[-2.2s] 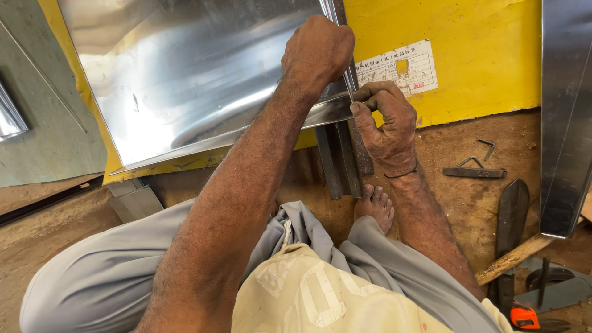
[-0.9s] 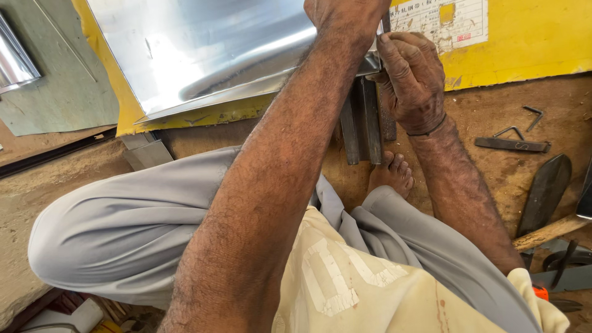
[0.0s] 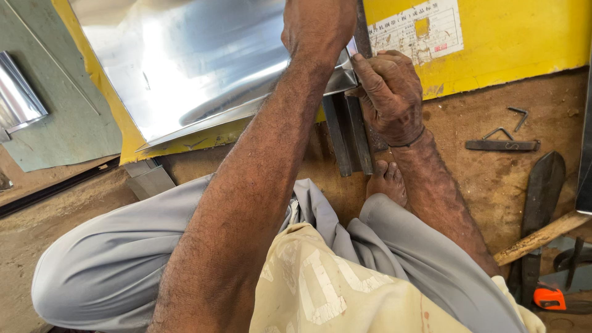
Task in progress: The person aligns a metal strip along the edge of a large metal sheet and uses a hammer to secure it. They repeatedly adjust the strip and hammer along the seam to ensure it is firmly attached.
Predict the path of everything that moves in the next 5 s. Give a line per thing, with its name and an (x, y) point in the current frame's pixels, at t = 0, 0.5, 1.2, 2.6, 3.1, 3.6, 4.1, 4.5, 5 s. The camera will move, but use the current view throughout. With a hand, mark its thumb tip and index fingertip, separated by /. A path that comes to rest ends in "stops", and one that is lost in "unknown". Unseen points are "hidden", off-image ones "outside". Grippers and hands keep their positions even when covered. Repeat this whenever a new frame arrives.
large shiny metal sheet: (190, 56) (189, 52) (187, 23) outside outside outside outside outside outside
tapered metal strip: (352, 46) (334, 10) outside outside outside outside outside outside outside
left hand: outside/(333, 5) outside outside (348, 37)/(333, 33) (344, 30)/(338, 29) (351, 30)/(342, 28) (346, 35)/(346, 26) (346, 39)/(338, 30) (345, 47)/(336, 41)
right hand: (344, 88)/(351, 57) (340, 84)/(340, 62) (336, 80)/(351, 69) (340, 70)/(366, 45) (344, 61)/(362, 40) (345, 71)/(364, 46) (349, 54)/(359, 15) (337, 60)/(345, 23) (333, 64)/(335, 35)

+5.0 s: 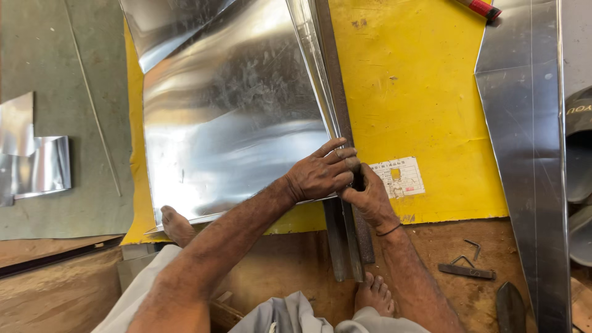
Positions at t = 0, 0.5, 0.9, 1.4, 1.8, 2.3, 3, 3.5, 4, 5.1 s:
large shiny metal sheet: (227, 93) (246, 109) (246, 116) (245, 131) (251, 152) (248, 156) (251, 116) (250, 94) (251, 134) (251, 134)
tapered metal strip: (312, 60) (333, 90) (339, 107) (337, 120) (341, 145) (340, 149) (336, 101) (332, 72) (324, 40) (317, 7)
wooden-handled hammer with red tape: (474, 5) (474, 5) (474, 5) (474, 5) (474, 5) (474, 5) (474, 5) (474, 5) (474, 5) outside
left hand: (349, 181)/(344, 177) (345, 189)/(363, 173) (351, 160)/(343, 132) (347, 165)/(340, 158) (347, 168)/(337, 163) (349, 167)/(345, 168) (348, 170)/(337, 158) (330, 53)/(329, 52) (330, 57)/(331, 56) (321, 50)/(325, 56)
right hand: (341, 191)/(343, 173) (346, 213)/(350, 193) (345, 212)/(352, 194) (344, 213)/(354, 191) (345, 211)/(352, 191) (347, 210)/(354, 193) (330, 115)/(338, 80) (325, 107)/(342, 70) (354, 68)/(363, 51) outside

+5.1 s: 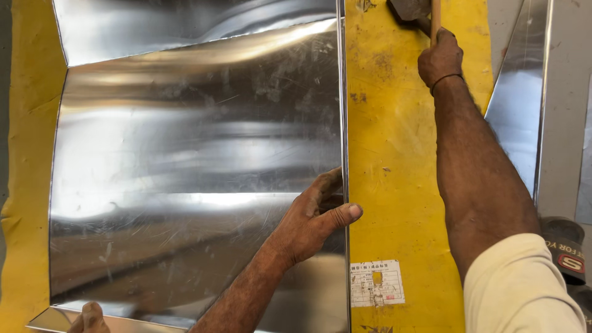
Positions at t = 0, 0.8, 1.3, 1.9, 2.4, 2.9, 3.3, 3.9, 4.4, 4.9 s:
tapered metal strip: (343, 120) (348, 245) (348, 286) (351, 298) (359, 313) (342, 282) (346, 298) stops
wooden-handled hammer with red tape: (436, 19) (390, 317) (390, 317) (390, 317) (390, 317) (390, 317) (391, 307) outside outside outside
wide flat steel chisel: (410, 11) (433, 296) (428, 297) outside outside outside outside outside outside outside
left hand: (356, 208)/(339, 176) (357, 223)/(353, 207) outside/(346, 319) outside/(348, 327) (306, 323)/(292, 271) outside/(333, 282) outside/(329, 285) outside/(332, 281) stops
right hand: (432, 45)/(441, 26) outside (394, 247)/(379, 246) outside outside outside outside/(388, 320) outside outside outside

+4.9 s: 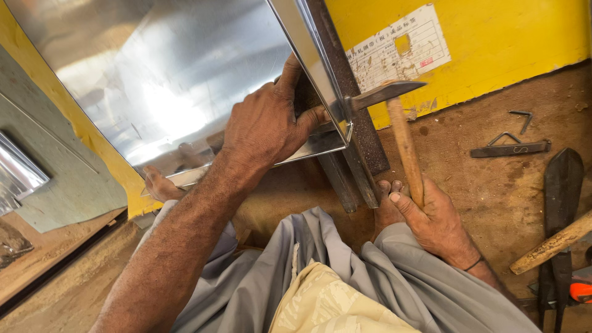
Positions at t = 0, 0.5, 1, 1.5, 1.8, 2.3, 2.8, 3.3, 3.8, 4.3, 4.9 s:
tapered metal strip: (310, 56) (310, 56) (310, 56) (310, 56) (310, 56) (310, 56) (310, 56) (310, 56) (310, 56) outside outside
wooden-handled hammer with red tape: (405, 148) (427, 144) (496, 104) (490, 131) (522, 165) (417, 146) (481, 133) (432, 143) (437, 56) stops
wide flat steel chisel: (291, 113) (292, 114) (292, 107) (292, 109) (293, 106) (296, 103) (293, 105) (292, 106) (285, 107) (227, 18) outside
left hand: (329, 113)/(298, 47) (330, 111)/(297, 45) (331, 110)/(299, 46) (326, 113)/(294, 50) (326, 109)/(297, 47) (326, 108)/(295, 39) (329, 110)/(291, 34) (329, 111)/(287, 31) (322, 115)/(287, 35) (263, 18)/outside outside
right hand: (399, 190)/(404, 185) (409, 185)/(423, 188) (432, 153)/(440, 158) (425, 165)/(438, 170) (452, 170)/(465, 173) (402, 187)/(422, 182) (405, 183)/(420, 180) (396, 189)/(408, 186) (338, 145)/(368, 58) (243, 43)/outside outside

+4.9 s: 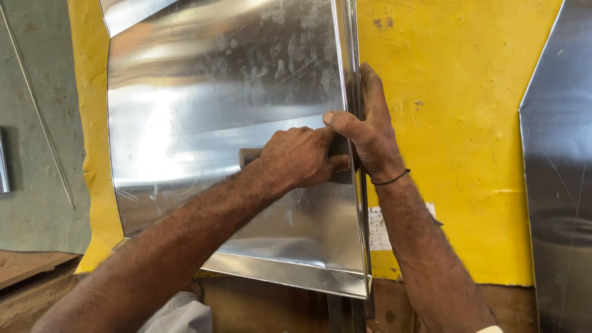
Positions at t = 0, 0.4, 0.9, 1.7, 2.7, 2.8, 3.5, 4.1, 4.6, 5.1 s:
tapered metal strip: (350, 93) (350, 77) (350, 95) (350, 95) (350, 95) (350, 95) (350, 95) (350, 95) (350, 95) (345, 32)
wooden-handled hammer with red tape: (437, 224) (437, 224) (418, 256) (498, 152) (403, 140) (408, 137) (405, 189) (409, 197) stops
wide flat steel chisel: (314, 153) (310, 86) (311, 88) (306, 94) (307, 97) (309, 97) (312, 146) (280, 262) (269, 245) (284, 45)
left hand: (352, 164)/(335, 137) (349, 91)/(338, 50) (346, 90)/(337, 47) (343, 87)/(330, 60) (343, 87)/(330, 69) (341, 88)/(332, 56) (339, 144)/(332, 91) (294, 275)/(280, 219) (274, 266)/(276, 204) (300, 50)/(298, 6)
right hand: (329, 114)/(362, 59) (338, 112)/(380, 58) (409, 283)/(424, 278) (442, 176)/(441, 182) (406, 192)/(409, 193) (407, 197)/(411, 199) (405, 248)/(422, 236) outside outside (317, 46)/outside

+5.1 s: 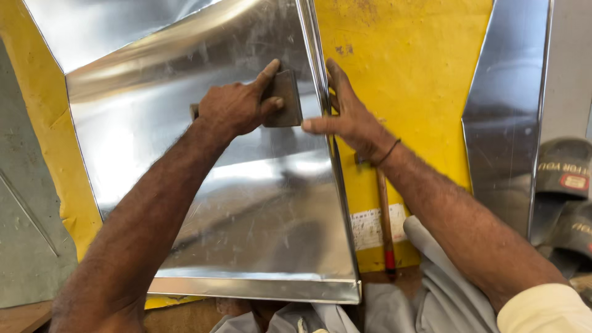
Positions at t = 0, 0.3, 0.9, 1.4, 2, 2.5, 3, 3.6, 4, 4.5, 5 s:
tapered metal strip: (321, 88) (314, 55) (310, 18) outside outside stops
wooden-handled hammer with red tape: (384, 208) (384, 208) (384, 208) (384, 208) (384, 208) (379, 174) (358, 64) (379, 62) (368, 80) (416, 77) (461, 73)
wide flat steel chisel: (268, 102) (280, 86) (276, 89) (256, 38) outside outside (239, 2) (241, 18) (238, 22) (242, 35) (247, 29)
left hand: (284, 107)/(276, 66) (314, 85)/(300, 33) (311, 82)/(293, 65) (308, 23)/(287, 7) outside outside outside/(257, 12) (300, 25)/(269, 25) (294, 30)/(263, 33) (294, 41)/(270, 47) (306, 35)/(277, 43)
right hand: (308, 126)/(329, 63) (310, 123)/(329, 61) (305, 33)/outside (302, 32)/outside (348, 79)/(341, 50) (377, 162)/(373, 156) (357, 56)/(354, 68) (384, 54)/(375, 63) (367, 82)/(369, 85) (386, 89)/(389, 89) (415, 55)/(420, 58)

